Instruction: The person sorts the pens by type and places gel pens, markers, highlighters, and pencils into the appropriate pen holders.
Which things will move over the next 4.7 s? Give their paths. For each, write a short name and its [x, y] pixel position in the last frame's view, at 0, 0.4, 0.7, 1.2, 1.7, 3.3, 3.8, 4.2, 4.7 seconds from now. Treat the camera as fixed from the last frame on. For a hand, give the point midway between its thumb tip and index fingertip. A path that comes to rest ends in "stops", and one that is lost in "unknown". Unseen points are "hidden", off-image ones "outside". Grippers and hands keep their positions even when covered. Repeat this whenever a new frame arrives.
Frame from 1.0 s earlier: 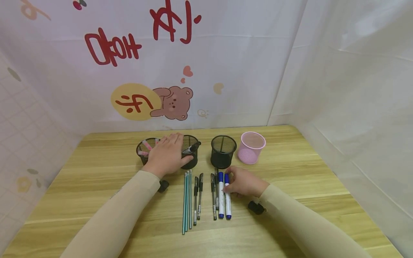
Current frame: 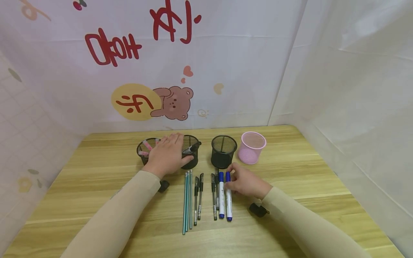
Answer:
white marker with blue cap: [228, 196] [228, 193] [228, 190] [226, 185] [224, 180] [216, 158] [213, 149] [210, 143] [207, 142]
right hand: [226, 182] [227, 177] [227, 174] [227, 169] [226, 166] [224, 147] [223, 141] [222, 136] [217, 137]

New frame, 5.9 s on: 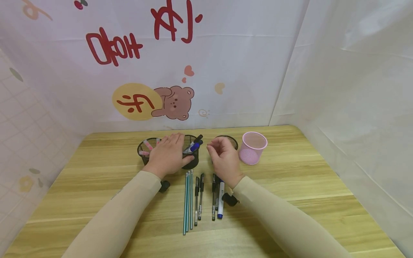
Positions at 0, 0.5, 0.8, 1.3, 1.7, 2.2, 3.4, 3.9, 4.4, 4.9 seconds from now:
right hand: [210, 145] [208, 149] [206, 156] [213, 170] [220, 176] [221, 181] [221, 182] [223, 183] [223, 181] [222, 176]

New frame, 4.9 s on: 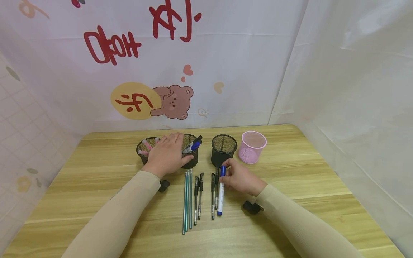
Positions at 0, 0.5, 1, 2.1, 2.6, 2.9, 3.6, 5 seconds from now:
white marker with blue cap: [221, 191] [221, 189] [219, 186] [216, 179] [214, 171] [213, 164] [212, 151] [207, 138]
right hand: [222, 176] [221, 172] [221, 169] [220, 161] [219, 154] [221, 149] [221, 140] [217, 132]

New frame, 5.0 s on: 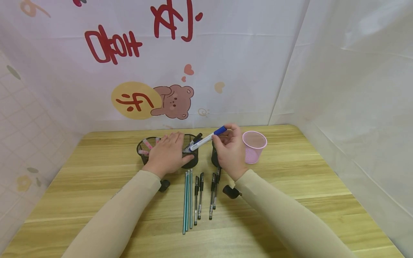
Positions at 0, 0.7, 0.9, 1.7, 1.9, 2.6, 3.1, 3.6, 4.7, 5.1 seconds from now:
white marker with blue cap: [208, 138] [203, 141] [201, 142] [196, 145] stops
right hand: [218, 132] [213, 136] [212, 137] [205, 144] [203, 146] [199, 151] [199, 151] [207, 151] [225, 143] [226, 143]

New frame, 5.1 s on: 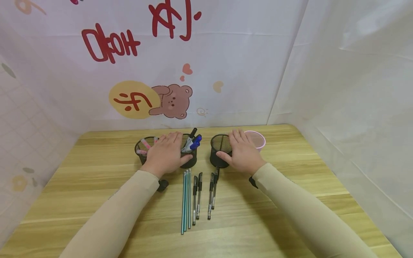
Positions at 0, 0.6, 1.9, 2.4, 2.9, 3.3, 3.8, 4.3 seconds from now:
green pencil: [183, 203] [183, 203] [183, 203] [183, 203] [183, 202] [180, 203] [171, 202] [169, 200]

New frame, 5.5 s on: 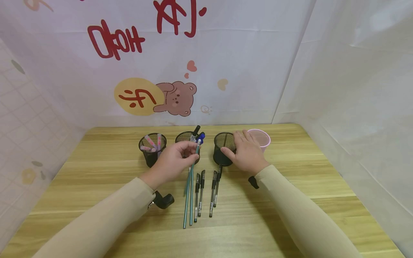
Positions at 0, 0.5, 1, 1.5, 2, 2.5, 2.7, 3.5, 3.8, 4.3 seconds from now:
green pencil: [192, 168] [199, 151] [202, 139] [207, 133] [213, 138] [217, 144] stops
left hand: [199, 154] [201, 140] [200, 130] [201, 127] [210, 133] [216, 140] [217, 142] [219, 145] [215, 144] [196, 158]

